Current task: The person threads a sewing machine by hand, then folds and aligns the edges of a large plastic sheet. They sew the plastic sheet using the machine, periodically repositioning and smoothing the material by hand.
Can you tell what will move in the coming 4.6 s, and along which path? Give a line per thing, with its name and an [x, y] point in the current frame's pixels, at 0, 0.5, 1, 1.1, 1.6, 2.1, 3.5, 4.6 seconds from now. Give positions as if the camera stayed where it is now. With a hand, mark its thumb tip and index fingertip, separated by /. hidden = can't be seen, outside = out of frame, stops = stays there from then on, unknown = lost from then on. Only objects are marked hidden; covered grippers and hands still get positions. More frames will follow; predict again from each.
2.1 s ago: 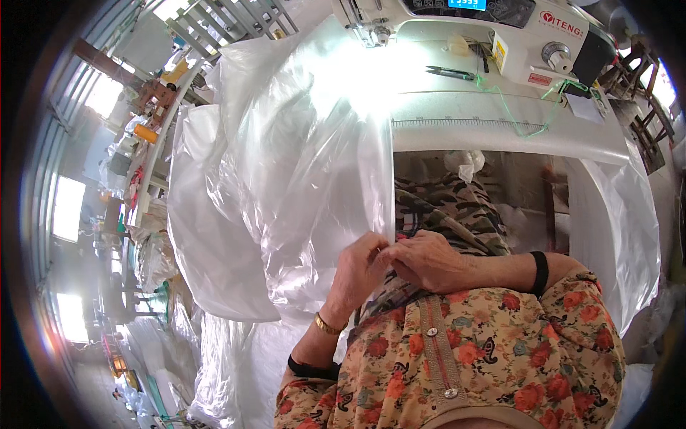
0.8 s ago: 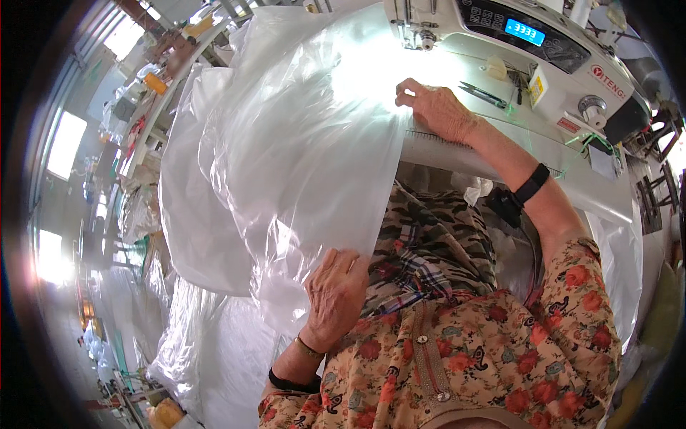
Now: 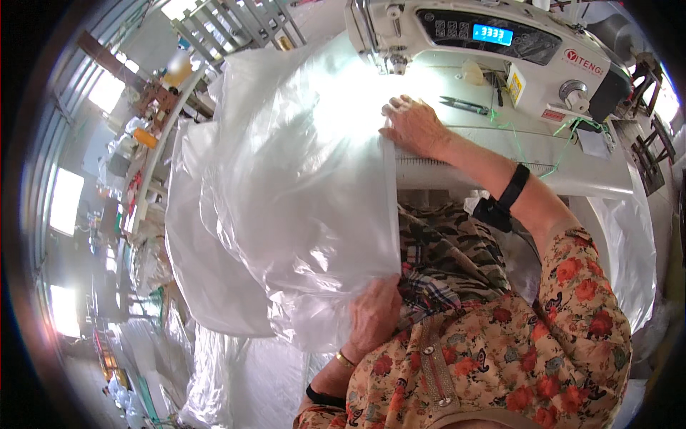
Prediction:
white plastic sack with translucent liner: [295, 193] [285, 176] [278, 167] [275, 167] [261, 166] [255, 173] [252, 170] [243, 227]
left hand: [391, 291]/[396, 275] [388, 263]/[390, 250] [388, 202]/[387, 195] [387, 191]/[385, 186] [385, 143]/[385, 141] [381, 122]/[375, 124] [355, 116]/[353, 116] [333, 254]/[320, 234]
right hand: [383, 130]/[388, 115] [381, 138]/[396, 127] [381, 146]/[394, 132] [381, 145]/[393, 131] [396, 139]/[393, 132] [412, 116]/[410, 107] [397, 127]/[400, 126] [367, 139]/[360, 111]

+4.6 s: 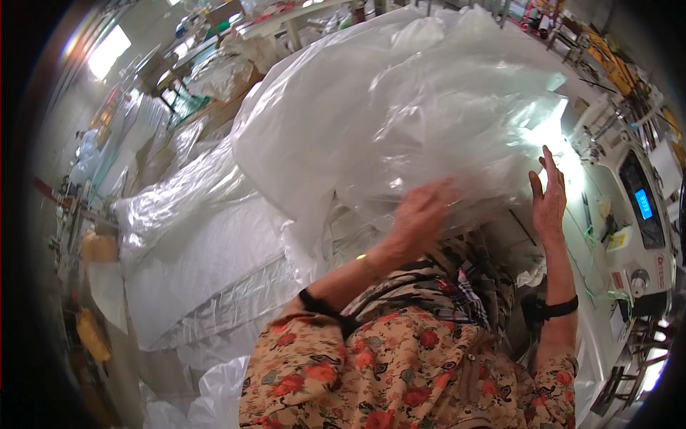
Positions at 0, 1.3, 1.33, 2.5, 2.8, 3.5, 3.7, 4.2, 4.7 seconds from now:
white plastic sack with translucent liner: [397, 123] [380, 141] [384, 141] hidden hidden hidden hidden hidden hidden
white woven plastic sack: [204, 263] hidden hidden [343, 85] [327, 148] [366, 194] [343, 177] [324, 145] [417, 196]
left hand: [438, 215]/[449, 193] [322, 220]/[323, 208] [333, 222]/[335, 208] unknown
right hand: [534, 173]/[546, 154] [450, 103]/[489, 102] [430, 100]/[471, 96] [390, 202]/[397, 203] [472, 180]/[458, 191] [489, 146]/[470, 163] [490, 164]/[476, 169] [382, 251]/[373, 255] [527, 153]/[524, 156]

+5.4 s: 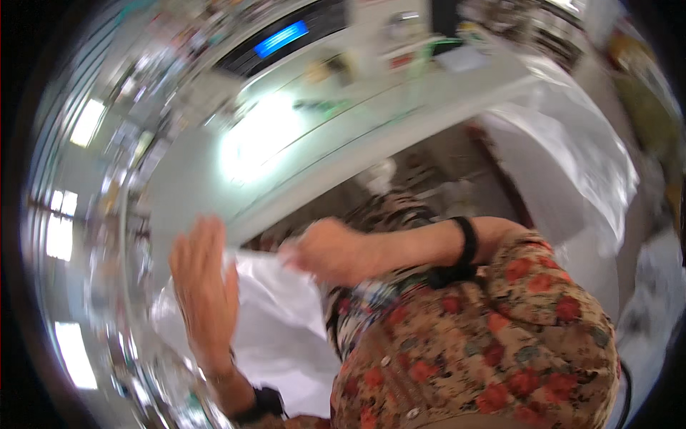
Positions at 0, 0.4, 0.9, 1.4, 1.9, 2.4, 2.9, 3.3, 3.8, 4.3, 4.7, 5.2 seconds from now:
white woven plastic sack: [273, 327] [268, 299] [274, 287] [288, 295] [258, 309] [241, 320] [232, 332] [230, 349] [223, 357] [217, 356] [221, 366] [232, 379]
glossy translucent plastic sheet: [568, 150] [568, 150] [584, 150] [547, 179] [580, 173] [485, 129] [405, 145] [390, 169] [362, 190] [349, 192] [337, 192] [321, 213]
left hand: [226, 263]/[215, 232] [323, 262]/[314, 262] [334, 265]/[319, 264] [362, 281]/[343, 279] [361, 271]/[350, 270] [337, 259]/[334, 241] [272, 284]/[251, 261] [282, 295]/[256, 275] [275, 293]/[250, 272] [255, 287]/[245, 274] [250, 290]/[251, 281] [241, 292]/[244, 303]
right hand: [294, 265]/[299, 258] [401, 193]/[401, 184] [541, 147]/[539, 145] [495, 210]/[496, 203] [631, 181]/[627, 173] [449, 229]/[435, 213] [335, 290]/[309, 267] [325, 292]/[304, 275] [335, 296]/[314, 280] [363, 233]/[353, 205] [413, 149]/[410, 137] [411, 149]/[406, 138]

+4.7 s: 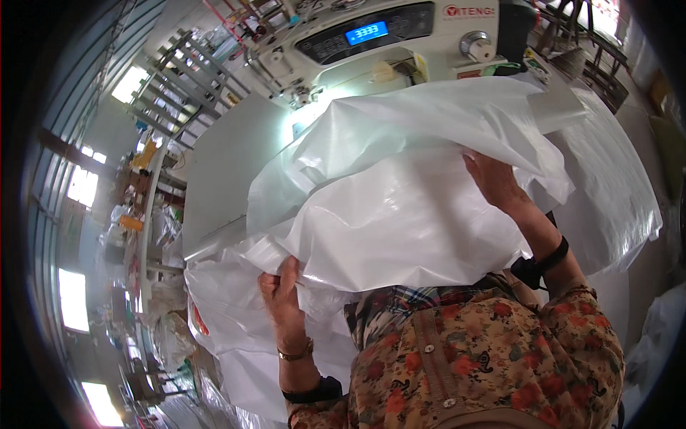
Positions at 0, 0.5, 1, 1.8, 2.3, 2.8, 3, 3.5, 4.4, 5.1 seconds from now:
white woven plastic sack: [241, 338] [248, 354] [304, 369] [243, 391] [257, 383] [253, 377] [253, 379] [275, 385] [257, 346] [259, 335]
glossy translucent plastic sheet: [397, 188] [379, 203] [243, 262] [241, 262] [282, 240] [291, 251] [294, 246] [290, 210] [212, 292] [219, 282]
left hand: [290, 267]/[292, 259] [280, 268]/[279, 280] [174, 355]/[159, 350] [233, 196]/[234, 216] [351, 213]/[334, 226] [382, 275]/[371, 274] [382, 283]/[367, 280] [281, 343]/[260, 340] [303, 200]/[289, 207] [313, 190]/[298, 198]
right hand: [467, 161]/[466, 149] [466, 160]/[463, 150] [322, 265]/[315, 264] [380, 269]/[387, 255] [370, 194]/[367, 188] [372, 136]/[364, 139] [375, 132]/[370, 137] [359, 66]/[369, 66] [314, 210]/[326, 212] [344, 189]/[331, 171]

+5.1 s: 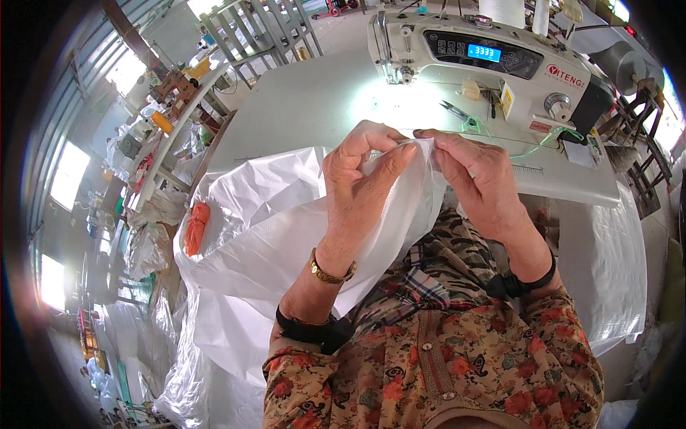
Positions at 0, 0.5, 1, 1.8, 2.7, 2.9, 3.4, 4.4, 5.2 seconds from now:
white woven plastic sack: [289, 263] [286, 265] [329, 249] [316, 234] [297, 227] [305, 214] [314, 205] [328, 199] [347, 173]
glossy translucent plastic sheet: [273, 193] [267, 199] [236, 199] [193, 204] [319, 150] [334, 142] [350, 107] [381, 116] hidden
left hand: [411, 150]/[397, 150] [419, 150]/[404, 153] [363, 190]/[338, 174] [324, 160]/[320, 129] [252, 59]/[245, 61] [261, 42]/[255, 57] [295, 26]/[289, 34] [345, 26]/[338, 28] [317, 2]/[308, 10]
right hand: [436, 162]/[431, 143] [427, 164]/[430, 145] [467, 160]/[461, 148] [424, 126]/[421, 116] [356, 197]/[363, 191] [371, 189]/[386, 192] [341, 173]/[354, 155] [340, 182]/[363, 180] [404, 138]/[409, 143]

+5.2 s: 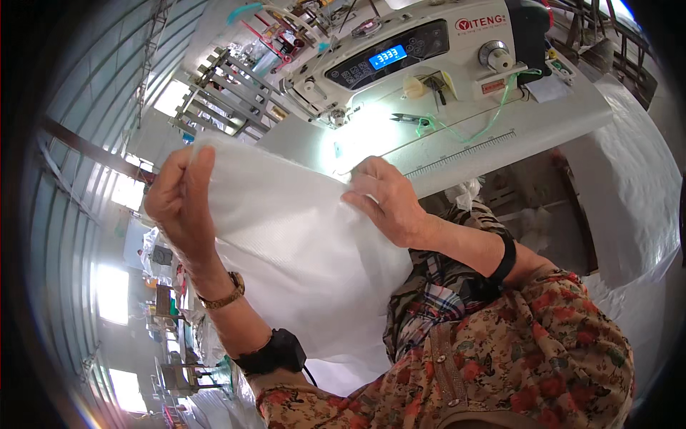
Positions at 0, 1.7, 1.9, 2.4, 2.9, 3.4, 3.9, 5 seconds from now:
white woven plastic sack: [300, 252] [375, 288] [371, 279] [369, 256] [380, 255] [380, 241] [382, 257] [366, 240]
glossy translucent plastic sheet: hidden [283, 272] [279, 269] [273, 267] [277, 266] [288, 250] [287, 245] [283, 231]
left hand: [201, 147]/[203, 151] [372, 176]/[367, 195] [353, 166]/[347, 178] [343, 142]/[339, 153] [362, 140]/[360, 155] [370, 146]/[362, 150] [376, 173]/[367, 163] [361, 168]/[358, 156]
right hand: [344, 191]/[355, 190] [402, 211]/[386, 176] [403, 217]/[392, 187] [357, 160]/[366, 169] [381, 166]/[373, 142] [373, 150]/[373, 150] [375, 154]/[374, 149] [370, 157]/[377, 154]

